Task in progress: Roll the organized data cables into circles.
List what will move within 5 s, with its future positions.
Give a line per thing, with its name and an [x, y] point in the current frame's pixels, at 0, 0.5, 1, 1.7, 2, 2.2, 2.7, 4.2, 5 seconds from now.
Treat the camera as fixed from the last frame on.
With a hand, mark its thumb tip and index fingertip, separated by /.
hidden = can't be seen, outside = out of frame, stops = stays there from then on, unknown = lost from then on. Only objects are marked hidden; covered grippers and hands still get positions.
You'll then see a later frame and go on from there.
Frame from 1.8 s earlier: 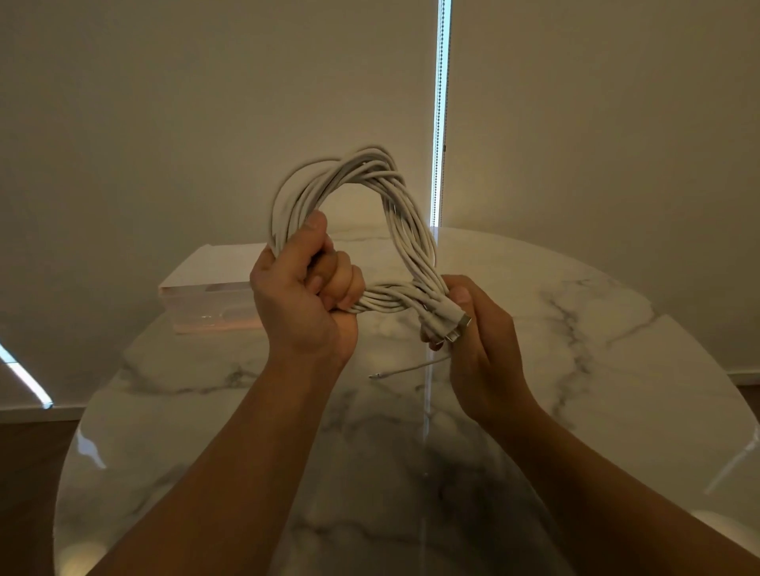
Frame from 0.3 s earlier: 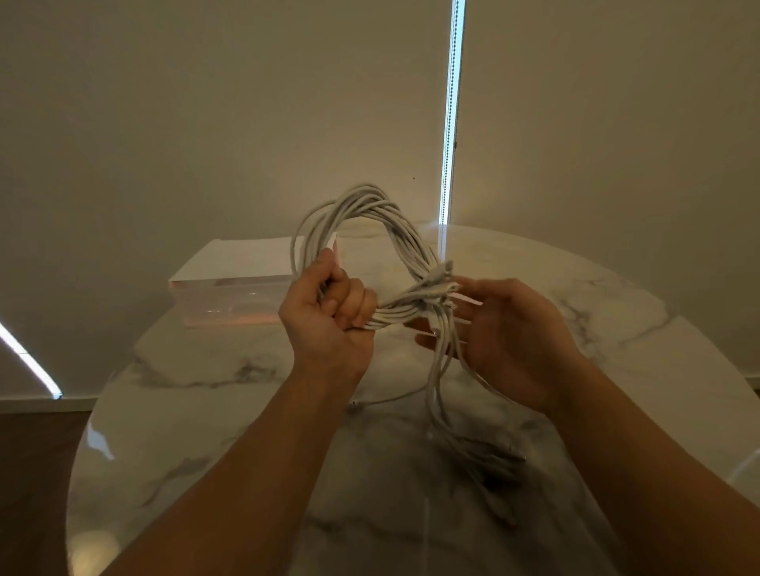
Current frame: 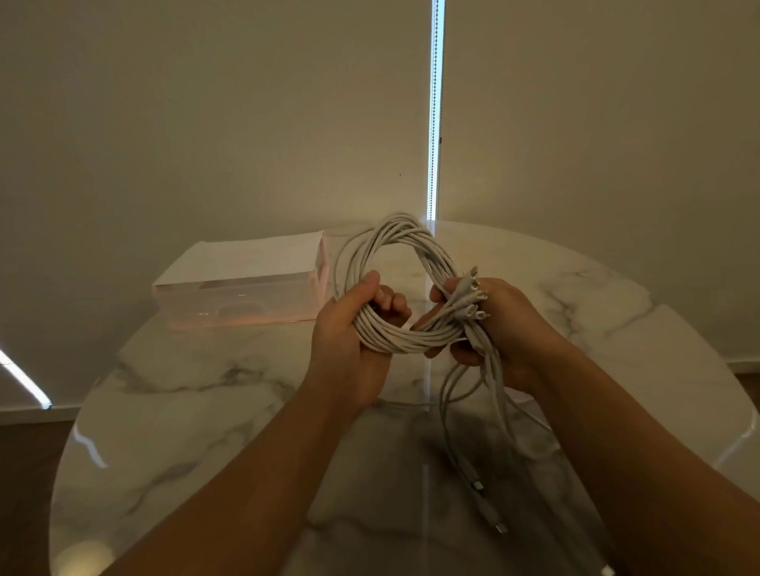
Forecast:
coiled bundle of white data cables: [404, 289] [395, 341] [362, 271] [361, 253] [363, 246] [371, 259] [371, 281] [333, 230] [350, 241]
left hand: [381, 277]/[390, 303] [364, 268]/[403, 312] [312, 210]/[336, 232] [306, 199]/[333, 212] [304, 189]/[334, 201] [318, 197]/[348, 214] [329, 209]/[364, 232] [287, 231]/[305, 245] [305, 244]/[322, 272]
right hand: [450, 288]/[433, 305] [423, 308]/[428, 337] [434, 320]/[425, 331] [445, 288]/[429, 297] [435, 284]/[420, 294] [467, 247]/[419, 272] [433, 300]/[423, 324] [388, 322]/[393, 331] [431, 295]/[410, 292]

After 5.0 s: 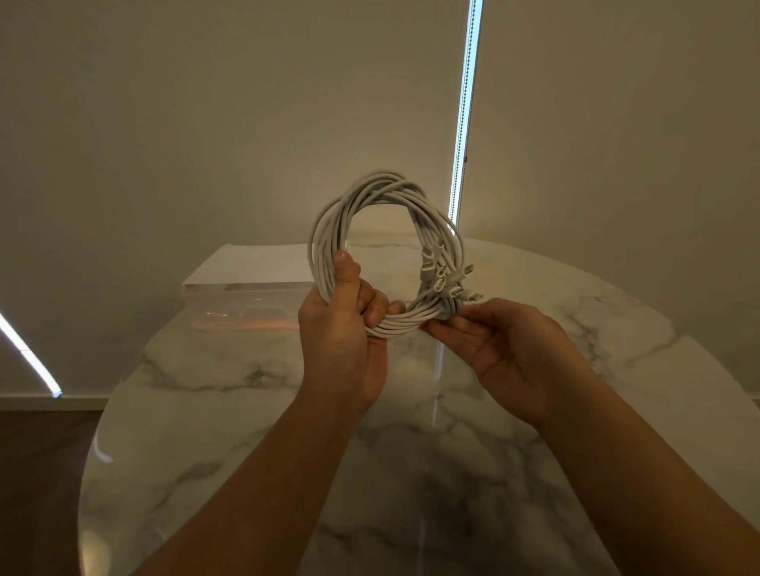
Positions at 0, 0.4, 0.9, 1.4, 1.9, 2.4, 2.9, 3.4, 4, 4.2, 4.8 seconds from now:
coiled bundle of white data cables: [388, 255] [403, 264] [434, 284] [457, 290] [468, 307] [462, 310] [461, 315] [462, 318] [467, 305] [469, 314] [476, 306]
left hand: [349, 256]/[362, 284] [361, 267]/[379, 287] [396, 290]/[421, 316] [418, 288]/[402, 233] [460, 329]/[461, 291] [449, 311]/[444, 293] [447, 316]/[444, 301] [459, 313]/[446, 303] [457, 311]/[451, 295] [463, 328]/[459, 307] [441, 314]/[444, 303]
right hand: [461, 312]/[440, 308] [453, 348]/[431, 307] [446, 313]/[443, 310] [461, 319]/[456, 321] [472, 320]/[472, 316] [460, 324]/[465, 309] [457, 331]/[471, 303] [473, 332]/[470, 322] [489, 321]/[486, 307] [492, 320]/[488, 306] [503, 318]/[497, 309]

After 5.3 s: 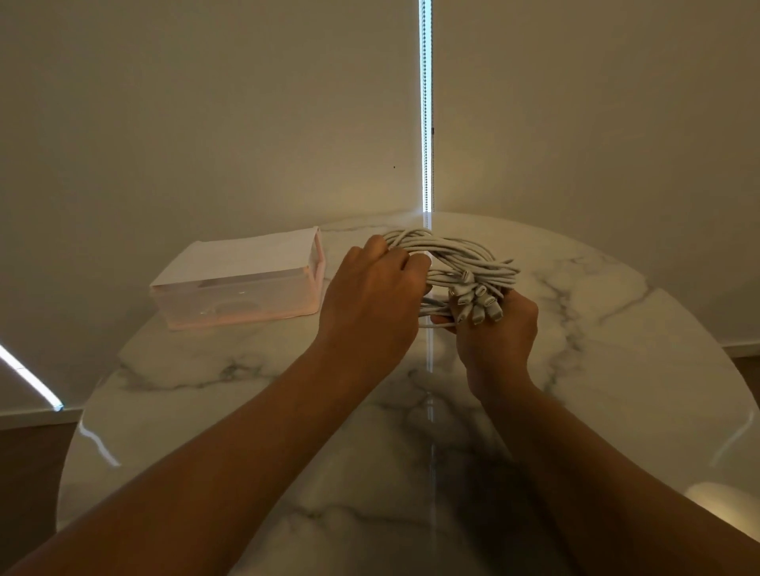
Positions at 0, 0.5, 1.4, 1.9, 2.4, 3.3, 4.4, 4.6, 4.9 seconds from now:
coiled bundle of white data cables: [444, 278] [437, 289] [443, 283] [439, 277] [441, 274] [408, 305] [433, 391] [431, 381] [406, 344]
left hand: [408, 299]/[411, 278] [415, 283]/[419, 274] [424, 279]/[420, 268] [419, 289]/[418, 268] [424, 278]/[418, 254] [388, 309]/[383, 278] [429, 316]/[444, 346] [413, 320]/[430, 338] [378, 309]/[390, 317]
right hand: [455, 293]/[454, 284] [420, 306]/[427, 305] [455, 301]/[445, 303] [439, 299]/[439, 293] [442, 297]/[442, 294] [430, 321]/[428, 323] [440, 366]/[463, 376] [420, 305]/[450, 351] [444, 288]/[438, 341]

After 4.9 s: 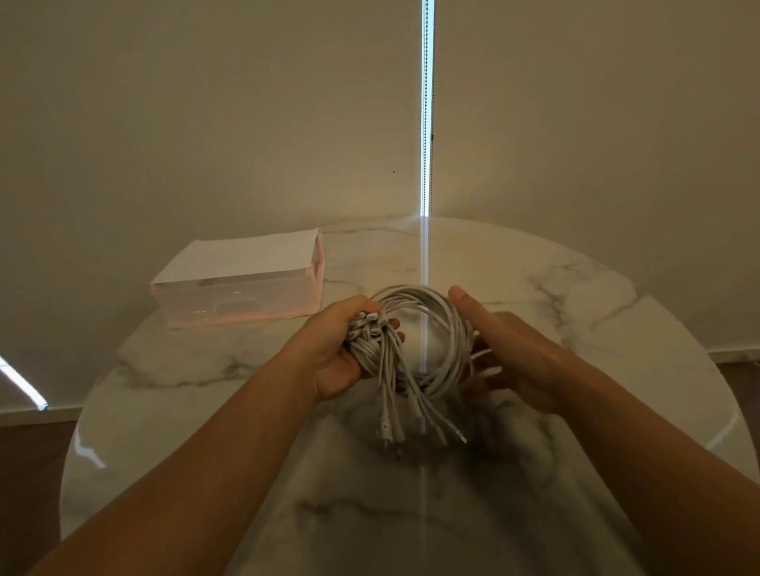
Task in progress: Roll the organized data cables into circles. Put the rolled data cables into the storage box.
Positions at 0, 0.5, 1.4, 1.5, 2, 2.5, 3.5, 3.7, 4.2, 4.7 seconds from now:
coiled bundle of white data cables: [410, 344] [401, 342] [362, 326] [357, 324] [357, 322] [362, 330] [418, 363] [420, 366] [403, 372] [403, 372]
left hand: [383, 310]/[393, 318] [362, 307]/[389, 330] [318, 274]/[324, 293] [306, 273]/[309, 293] [302, 273]/[314, 293] [302, 289]/[315, 330] [372, 356]/[369, 337] [379, 367]/[370, 352] [367, 360]/[359, 352] [228, 318]/[232, 318]
right hand: [449, 291]/[440, 342] [447, 318]/[435, 324] [412, 346]/[432, 353] [411, 348]/[426, 358] [393, 396]/[409, 289] [363, 370]/[389, 307] [432, 343]/[431, 316] [431, 353]/[435, 309] [447, 376]/[463, 292] [362, 349]/[368, 309]

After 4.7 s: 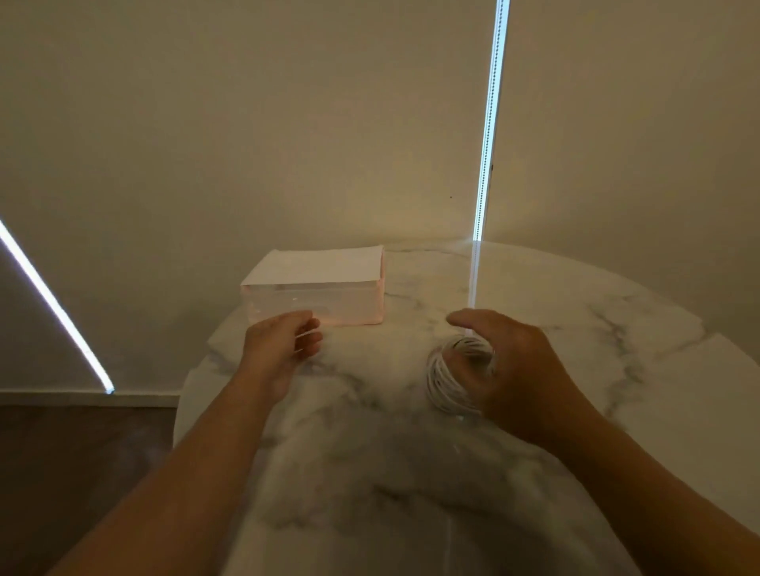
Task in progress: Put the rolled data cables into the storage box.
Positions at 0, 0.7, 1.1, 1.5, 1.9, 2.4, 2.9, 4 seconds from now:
coiled bundle of white data cables: [457, 374] [457, 374] [457, 374] [457, 374] [457, 374] [457, 374] [457, 374] [486, 373]
clear plastic storage box drawer: [312, 302] [310, 301] [306, 307] [297, 323] [297, 331] [298, 341] stops
left hand: [312, 318]/[315, 319] [307, 299]/[318, 304] [305, 315]/[312, 315] [301, 332]/[304, 332] [302, 342]/[308, 342] [292, 353]/[298, 354] [289, 365]/[297, 364] [489, 420]/[475, 341]
right hand: [444, 352]/[446, 319] [364, 401]/[365, 372] [367, 406]/[366, 380] [366, 414]/[365, 390] [369, 416]/[368, 393] [367, 419]/[364, 391] [366, 420]/[364, 392] [490, 374]/[484, 336]

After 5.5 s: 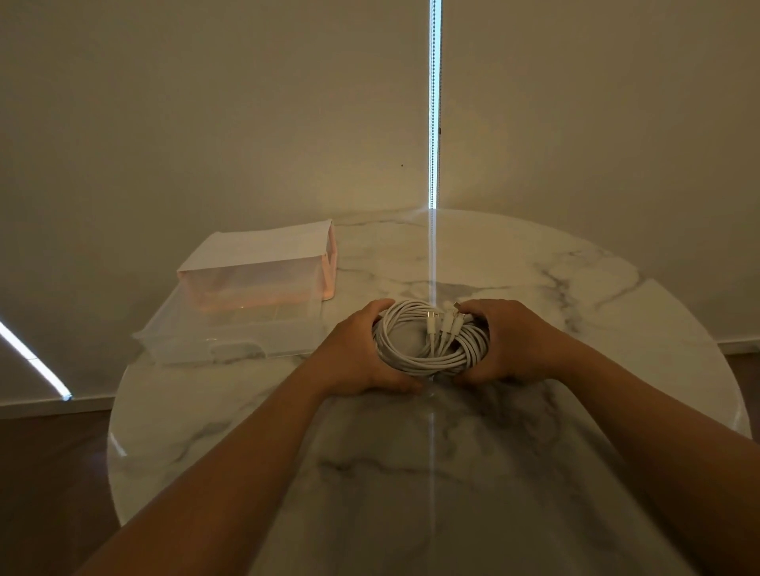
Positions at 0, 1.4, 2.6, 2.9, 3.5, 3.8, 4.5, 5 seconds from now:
coiled bundle of white data cables: [430, 338] [210, 287] [223, 304] [219, 305] [213, 301] stops
clear plastic storage box drawer: [235, 325] [235, 325] [235, 325] [235, 325] [235, 325] [235, 325] [243, 313] [252, 295]
left hand: [422, 390]/[405, 302] [199, 289]/[206, 267] [226, 324]/[229, 305] [228, 323]/[228, 310] [209, 303]/[207, 276] [176, 326]/[141, 289] [195, 332]/[157, 293] [210, 311]/[164, 271]
right hand: [448, 380]/[442, 323] [248, 318]/[257, 287] [272, 322]/[277, 294] [262, 310]/[249, 292] [263, 285]/[256, 267] [280, 312]/[304, 279] [292, 315]/[321, 282] [298, 293]/[340, 247]

